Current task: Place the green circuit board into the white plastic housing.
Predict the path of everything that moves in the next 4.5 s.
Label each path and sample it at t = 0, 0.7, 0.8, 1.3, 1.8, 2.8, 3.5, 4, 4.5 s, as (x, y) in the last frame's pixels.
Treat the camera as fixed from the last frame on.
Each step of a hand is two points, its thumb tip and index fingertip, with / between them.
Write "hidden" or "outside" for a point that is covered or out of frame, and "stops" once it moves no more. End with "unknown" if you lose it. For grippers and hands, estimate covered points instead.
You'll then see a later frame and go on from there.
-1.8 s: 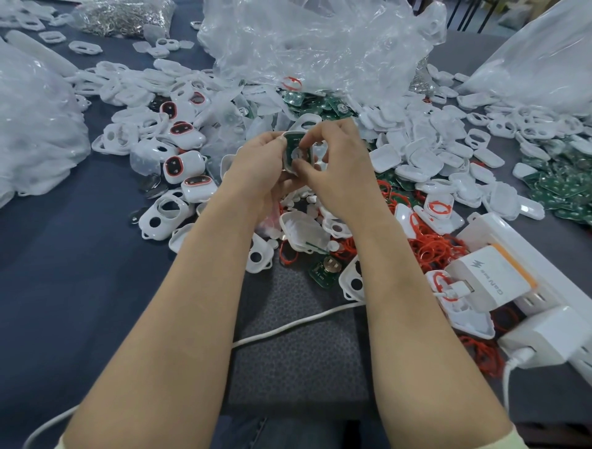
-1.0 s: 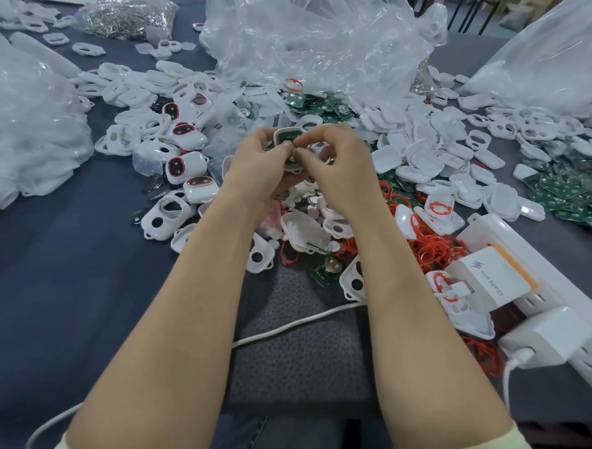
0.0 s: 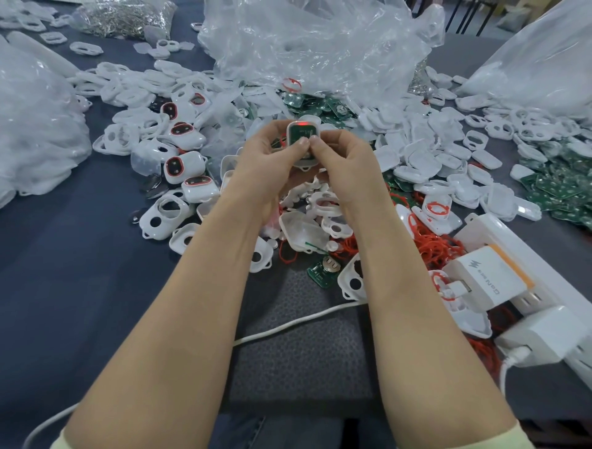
white back cover: (387, 157) (387, 157) (387, 157) (378, 153) (353, 137) (341, 132) (349, 166) hidden hidden
left hand: (307, 143)/(308, 130) (301, 139)/(310, 133) (300, 138)/(309, 131) (296, 141)/(299, 130) (299, 142)/(295, 128) (273, 117)/(294, 130) (285, 124)/(303, 137) (277, 121)/(304, 138) (279, 122)/(306, 137)
right hand: (311, 139)/(307, 141) (312, 138)/(307, 142) (317, 134)/(308, 141) (375, 165)/(380, 153) (364, 126)/(354, 132) (344, 132)/(350, 117) (357, 160)/(348, 141) (294, 152)/(304, 142) (298, 155)/(305, 142)

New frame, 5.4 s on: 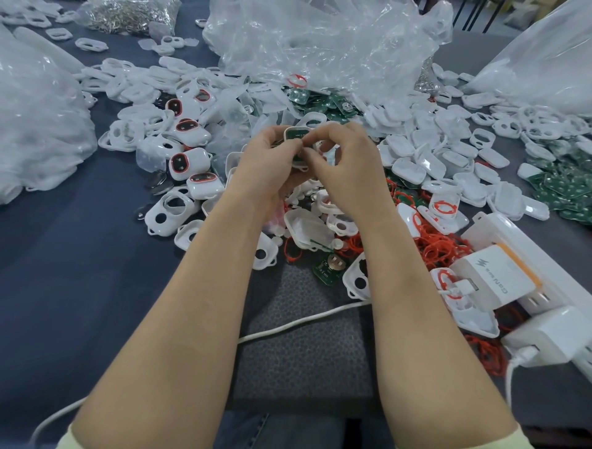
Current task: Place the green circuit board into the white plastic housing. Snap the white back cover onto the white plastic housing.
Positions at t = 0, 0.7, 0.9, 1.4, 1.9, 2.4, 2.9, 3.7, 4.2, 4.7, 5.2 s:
white plastic housing with black and red face: (297, 146) (301, 142) (298, 142) (299, 143) (298, 142) (312, 151) (317, 155) (320, 145) (324, 139) (315, 131) (320, 136)
white back cover: hidden (356, 172) (357, 171) (352, 162) (342, 124) (320, 151) (321, 154) (322, 144) (325, 137) (315, 129) (321, 134)
left hand: (298, 144)/(305, 134) (302, 143)/(300, 125) (299, 143)/(296, 125) (287, 125)/(298, 130) (299, 140)/(299, 126) (301, 141)/(319, 137) (309, 147)/(324, 143) (316, 135)/(326, 131) (325, 141)/(329, 119) (309, 133)/(315, 112) (313, 139)/(313, 131)
right hand: (306, 147)/(302, 139) (365, 140)/(354, 133) (362, 162)/(367, 158) (352, 157)/(360, 146) (351, 124)/(355, 115) (332, 130)/(318, 131) (328, 129)/(314, 129) (329, 118)/(327, 152) (342, 113)/(318, 135) (318, 137)/(308, 133) (322, 135)/(317, 121)

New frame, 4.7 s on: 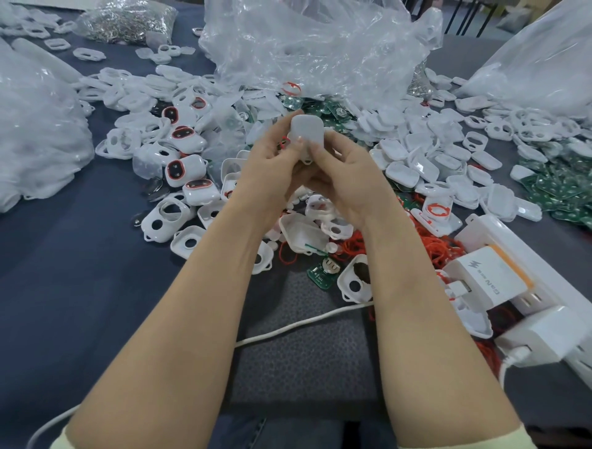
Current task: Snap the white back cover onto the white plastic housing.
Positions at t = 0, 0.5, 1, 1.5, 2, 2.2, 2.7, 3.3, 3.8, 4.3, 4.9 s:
white plastic housing with black and red face: (307, 137) (312, 142) (312, 155) (310, 151) (310, 139) (306, 143) (295, 140) (300, 139) (303, 143) (299, 143) (305, 143)
white back cover: (307, 135) (313, 140) (313, 154) (310, 150) hidden hidden hidden hidden hidden hidden hidden
left hand: (302, 140)/(307, 119) (305, 145)/(306, 137) (297, 155)/(299, 151) (303, 152)/(299, 149) (296, 135)/(294, 126) (301, 140)/(299, 142) (288, 139)/(285, 139) (292, 139)/(292, 136) stops
right hand: (310, 144)/(300, 140) (314, 141)/(310, 128) (315, 151)/(314, 146) (326, 149)/(311, 159) (318, 148)/(321, 133) (310, 153)/(312, 141) (302, 153)/(302, 126) (306, 145)/(307, 124) (305, 148)/(310, 138) (301, 148)/(304, 135) (306, 144)/(312, 137)

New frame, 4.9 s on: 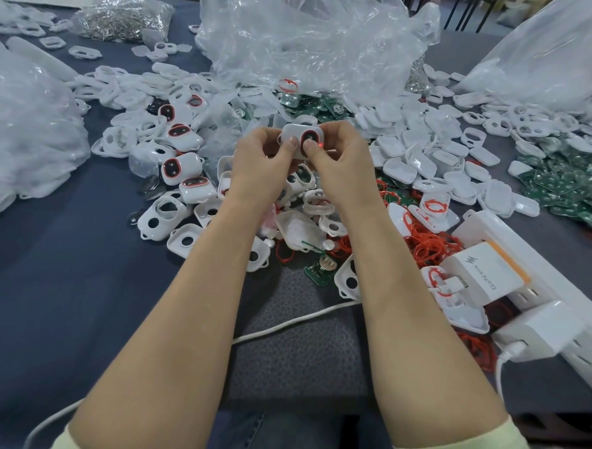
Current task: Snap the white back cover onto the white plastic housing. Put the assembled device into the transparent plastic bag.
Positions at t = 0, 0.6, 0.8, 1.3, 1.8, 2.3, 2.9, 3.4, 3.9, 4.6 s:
white plastic housing with black and red face: (302, 140) (299, 136) (300, 136) (300, 137) (15, 56) hidden hidden hidden hidden hidden
transparent plastic bag of devices: (38, 129) (38, 129) (38, 129) (38, 129) (38, 129) outside outside (28, 110) stops
white plastic housing with open holes: hidden hidden hidden hidden hidden hidden hidden (232, 95) (260, 121) (300, 131)
red rubber ring: hidden hidden hidden hidden hidden hidden hidden hidden (287, 136) (304, 138)
left hand: (290, 137)/(289, 137) (289, 136)/(289, 135) (290, 135)/(287, 135) (292, 133)/(289, 133) outside outside outside (257, 101)/(259, 119) (256, 121)/(262, 120) (286, 131)/(295, 133)
right hand: (304, 141)/(309, 133) (301, 136)/(306, 127) (300, 138)/(305, 129) (304, 141)/(307, 130) (22, 59)/(34, 40) (20, 114)/(17, 74) (136, 136)/(142, 123) (271, 112)/(271, 112) (292, 136)/(293, 137) (312, 129)/(319, 131)

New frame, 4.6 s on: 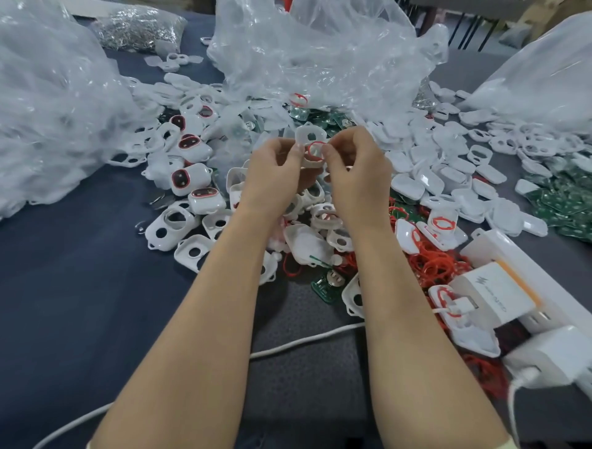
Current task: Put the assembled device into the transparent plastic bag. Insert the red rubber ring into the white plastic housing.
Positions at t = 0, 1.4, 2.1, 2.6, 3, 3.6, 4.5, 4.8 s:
white plastic housing with open holes: (311, 145) (313, 139) (318, 145) (286, 138) (119, 111) (86, 116) (82, 102) (84, 104)
red rubber ring: (314, 152) (315, 148) (316, 153) (215, 126) (115, 100) (81, 109) (79, 95) (81, 98)
left hand: (297, 144)/(305, 147) (306, 142)/(310, 143) (315, 148)/(318, 147) (298, 125)/(301, 145) (121, 109)/(125, 109) (88, 113)/(94, 114) (89, 104)/(90, 100) (94, 106)/(95, 102)
right hand: (323, 143)/(329, 146) (323, 140)/(324, 140) (320, 139)/(320, 151) (310, 153)/(298, 145) (164, 163)/(162, 146) (247, 142)/(257, 133) (157, 134)/(157, 122) (144, 124)/(164, 107)

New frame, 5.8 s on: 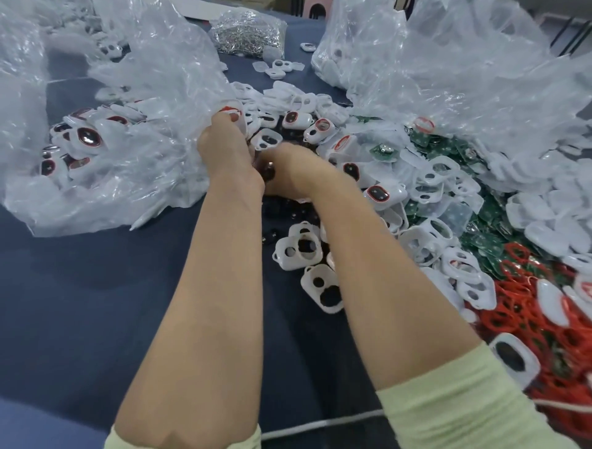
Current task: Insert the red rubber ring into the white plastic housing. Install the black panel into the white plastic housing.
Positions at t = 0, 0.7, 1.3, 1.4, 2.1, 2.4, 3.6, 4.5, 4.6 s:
white plastic housing with open holes: (230, 119) (273, 136) (459, 175) (455, 191) (449, 181) (463, 185) (445, 178) (462, 191) (461, 193)
red rubber ring: (229, 113) (274, 129) (464, 177) hidden hidden hidden (444, 191) hidden hidden
black oval panel: (267, 170) (370, 171) (503, 173) (511, 183) (464, 199) (469, 198) (466, 195) (456, 203) (456, 204)
left hand: (235, 121)/(238, 116) (273, 134)/(274, 131) (447, 171)/(451, 173) (455, 188)/(452, 179) (447, 180)/(444, 187) (459, 179)/(466, 189) (434, 185)/(445, 184) (440, 202)/(455, 200) (440, 203)/(454, 198)
right hand: (264, 183)/(256, 169) (298, 184)/(295, 174) (501, 176)/(511, 167) (503, 190)/(515, 179) (477, 200)/(478, 190) (485, 198)/(484, 190) (489, 189)/(471, 190) (470, 197)/(468, 193) (469, 196)/(471, 198)

